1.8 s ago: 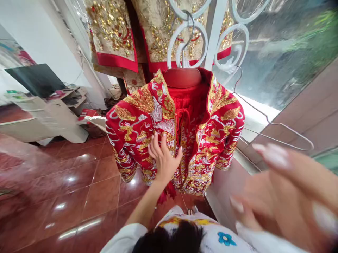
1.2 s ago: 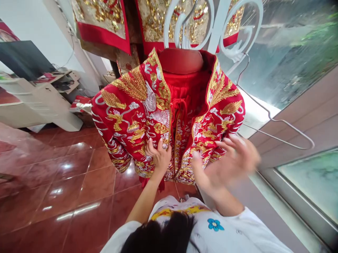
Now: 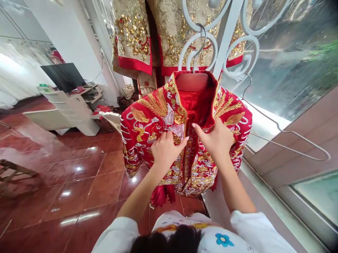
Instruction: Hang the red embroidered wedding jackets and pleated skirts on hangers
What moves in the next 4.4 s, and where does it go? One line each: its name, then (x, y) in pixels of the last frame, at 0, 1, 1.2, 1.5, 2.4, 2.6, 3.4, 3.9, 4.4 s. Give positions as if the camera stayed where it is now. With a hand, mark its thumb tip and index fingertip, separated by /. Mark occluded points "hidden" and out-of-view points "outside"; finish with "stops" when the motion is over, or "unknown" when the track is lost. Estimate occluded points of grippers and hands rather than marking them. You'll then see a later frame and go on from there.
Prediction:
red embroidered jacket with its broad hanger: (185, 137) (185, 140) (183, 137) (186, 139) (185, 130) (185, 129) (181, 130) (177, 129) (175, 130)
left hand: (183, 137)/(170, 138) (162, 96)/(153, 80) (166, 95)/(159, 95) (157, 87)/(154, 102) (177, 153)/(181, 155) (179, 146)/(181, 146) (180, 189)/(177, 191) (184, 190)/(184, 191) (187, 191)/(185, 192)
right hand: (196, 124)/(209, 128) (231, 94)/(230, 102) (231, 93)/(226, 108) (233, 92)/(229, 103) (184, 133)/(188, 143) (181, 135)/(184, 138) (192, 184)/(192, 181) (193, 187)/(193, 183) (194, 192)/(194, 190)

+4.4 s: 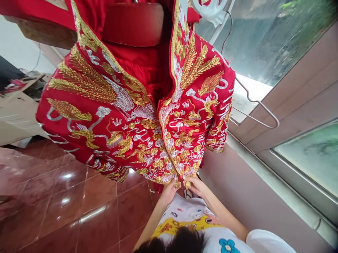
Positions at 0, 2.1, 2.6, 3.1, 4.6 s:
red embroidered jacket with its broad hanger: (153, 116) (147, 157) (165, 110) (165, 115) (163, 123)
left hand: (177, 178)/(175, 178) (169, 186)/(173, 179) (175, 178)/(175, 177) (177, 176)/(177, 176) (177, 179)/(176, 180)

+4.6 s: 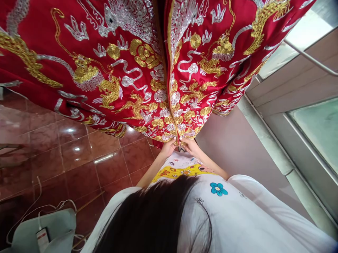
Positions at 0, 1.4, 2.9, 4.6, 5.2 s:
red embroidered jacket with its broad hanger: (164, 70) (164, 71) (165, 68) (156, 35) (158, 32)
left hand: (177, 137)/(177, 138) (176, 139)/(174, 138) (174, 140)/(174, 140) (171, 130)/(168, 127) (89, 102)/(81, 82)

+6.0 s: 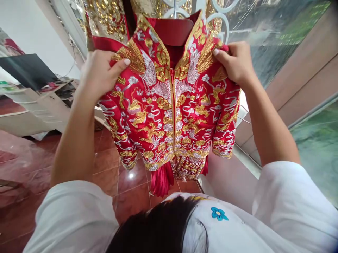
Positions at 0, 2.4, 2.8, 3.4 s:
red embroidered jacket with its broad hanger: (172, 98) (177, 156) stops
white wire hanger: hidden hidden (229, 66) (178, 75)
left hand: (131, 106)/(125, 97) (168, 133)/(166, 125) (157, 103)/(148, 87) (139, 103)/(130, 92)

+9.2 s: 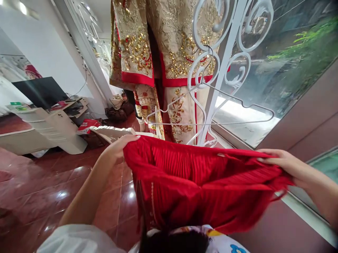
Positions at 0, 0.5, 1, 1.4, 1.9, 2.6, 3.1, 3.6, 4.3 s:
white wire hanger: (211, 107) (211, 107) (207, 108) (205, 109) (202, 108) (204, 108) (204, 107) (205, 108) (201, 106)
red pleated skirt: (203, 190) (204, 165) (204, 169) (209, 167) (210, 163) (217, 157) (218, 162) (218, 163) (209, 163)
right hand: (256, 160)/(252, 154) (288, 101)/(251, 114) unknown

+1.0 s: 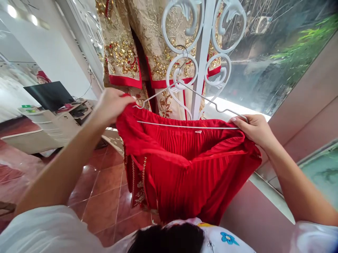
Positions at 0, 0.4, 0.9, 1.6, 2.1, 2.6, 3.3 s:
red pleated skirt: (185, 169) (190, 166) (191, 163) (201, 157) (201, 162) (199, 163) (192, 162)
left hand: (135, 101)/(131, 107) (159, 130)/(155, 129) (190, 129)/(190, 129) (196, 128)/(193, 128) (192, 127)/(191, 128) (194, 129)/(194, 128) (146, 119)/(145, 124)

